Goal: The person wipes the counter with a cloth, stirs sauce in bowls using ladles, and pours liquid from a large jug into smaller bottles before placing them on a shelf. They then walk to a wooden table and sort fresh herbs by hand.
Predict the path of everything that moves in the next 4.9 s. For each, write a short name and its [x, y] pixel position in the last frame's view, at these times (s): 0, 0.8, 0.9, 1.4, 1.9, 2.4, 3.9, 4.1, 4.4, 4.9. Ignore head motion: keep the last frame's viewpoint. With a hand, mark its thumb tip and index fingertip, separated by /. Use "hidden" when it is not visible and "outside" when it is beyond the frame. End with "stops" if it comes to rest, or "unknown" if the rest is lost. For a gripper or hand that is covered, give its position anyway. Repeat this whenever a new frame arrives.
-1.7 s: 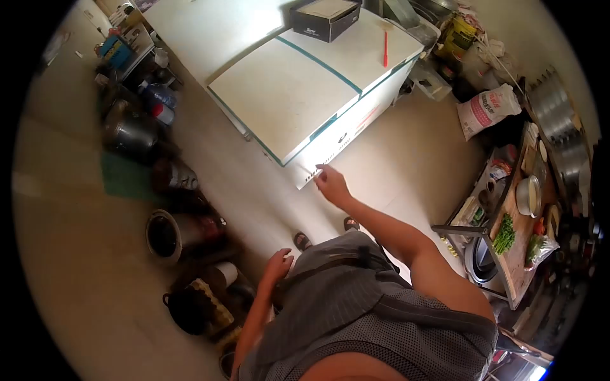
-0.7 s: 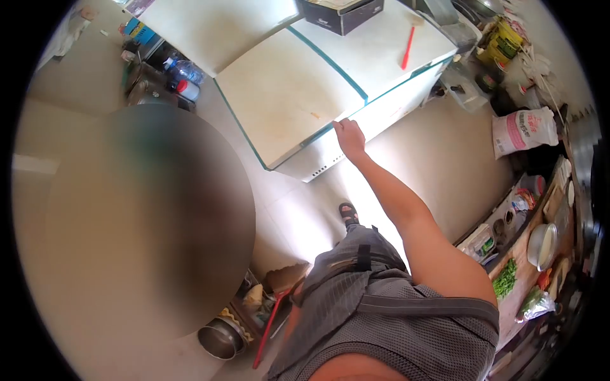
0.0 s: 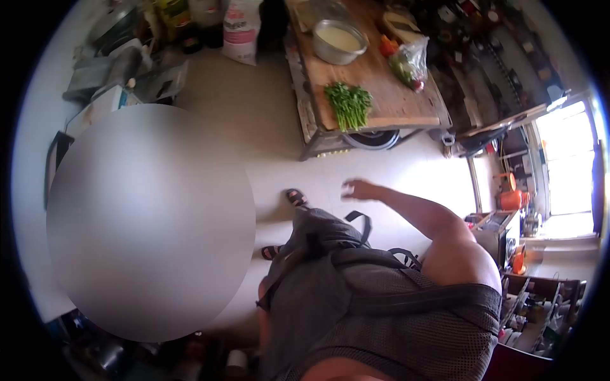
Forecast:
bunch of leafy green herbs: [349, 103] [346, 100] [348, 99] [361, 89] [376, 76] [368, 96] [369, 100] [371, 97] stops
left hand: [273, 278]/[271, 275] [316, 228]/[311, 225] [313, 228]/[308, 226] [308, 229]/[304, 228] [311, 218]/[306, 217] [310, 219]/[308, 216] unknown
right hand: [340, 198]/[342, 187] [340, 122]/[351, 111] [346, 121]/[352, 110] [370, 98]/[367, 97] [388, 93]/[380, 91] [374, 114]/[383, 116] [390, 116]/[392, 116] [398, 94]/[397, 96] [404, 84]/[401, 85] [379, 119]/[382, 121]

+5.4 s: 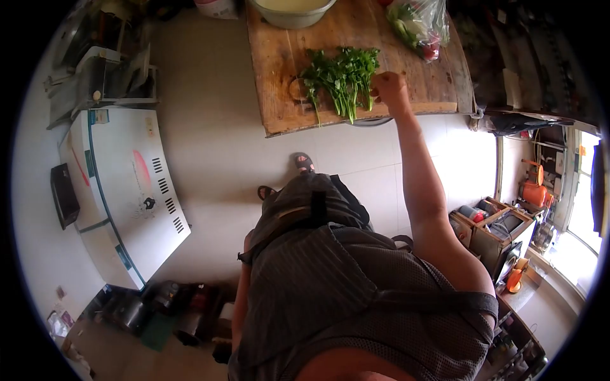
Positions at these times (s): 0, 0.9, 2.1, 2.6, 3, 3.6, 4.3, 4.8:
right hand: [372, 78]/[371, 87] [352, 97]/[355, 96] [385, 69]/[381, 70] [356, 84]/[354, 85] [346, 93]/[348, 100] [344, 109]/[346, 111] [361, 60]/[361, 63] [332, 109]/[342, 111]

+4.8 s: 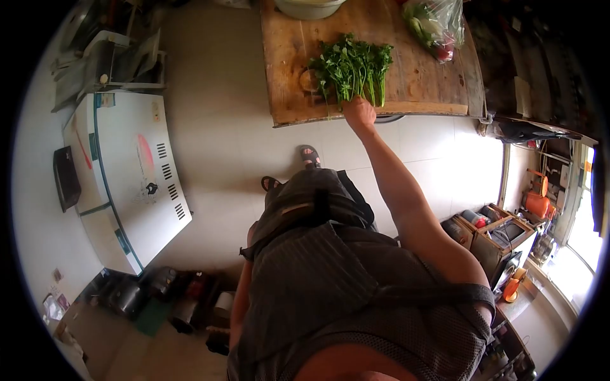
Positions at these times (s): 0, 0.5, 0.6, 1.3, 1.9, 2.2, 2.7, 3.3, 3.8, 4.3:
bunch of leafy green herbs: [352, 70] [353, 65] [353, 64] [353, 66] [349, 59] [352, 53] [354, 57] [358, 42] [357, 49] [372, 44]
left hand: [266, 225]/[267, 224] [273, 168]/[274, 164] [278, 169]/[279, 166] [278, 180]/[278, 177] [344, 115]/[344, 97] [340, 113]/[339, 99] [334, 110]/[337, 102] [332, 95]/[333, 76] [330, 107]/[321, 102] [310, 111]/[299, 113]
right hand: [343, 102]/[353, 105] [347, 89]/[348, 96] [357, 78]/[356, 84] [363, 91]/[363, 94] [374, 57]/[375, 61] [387, 29]/[387, 35] [348, 91]/[353, 95] [361, 72]/[360, 77] [346, 95]/[352, 99] [344, 98]/[348, 100]

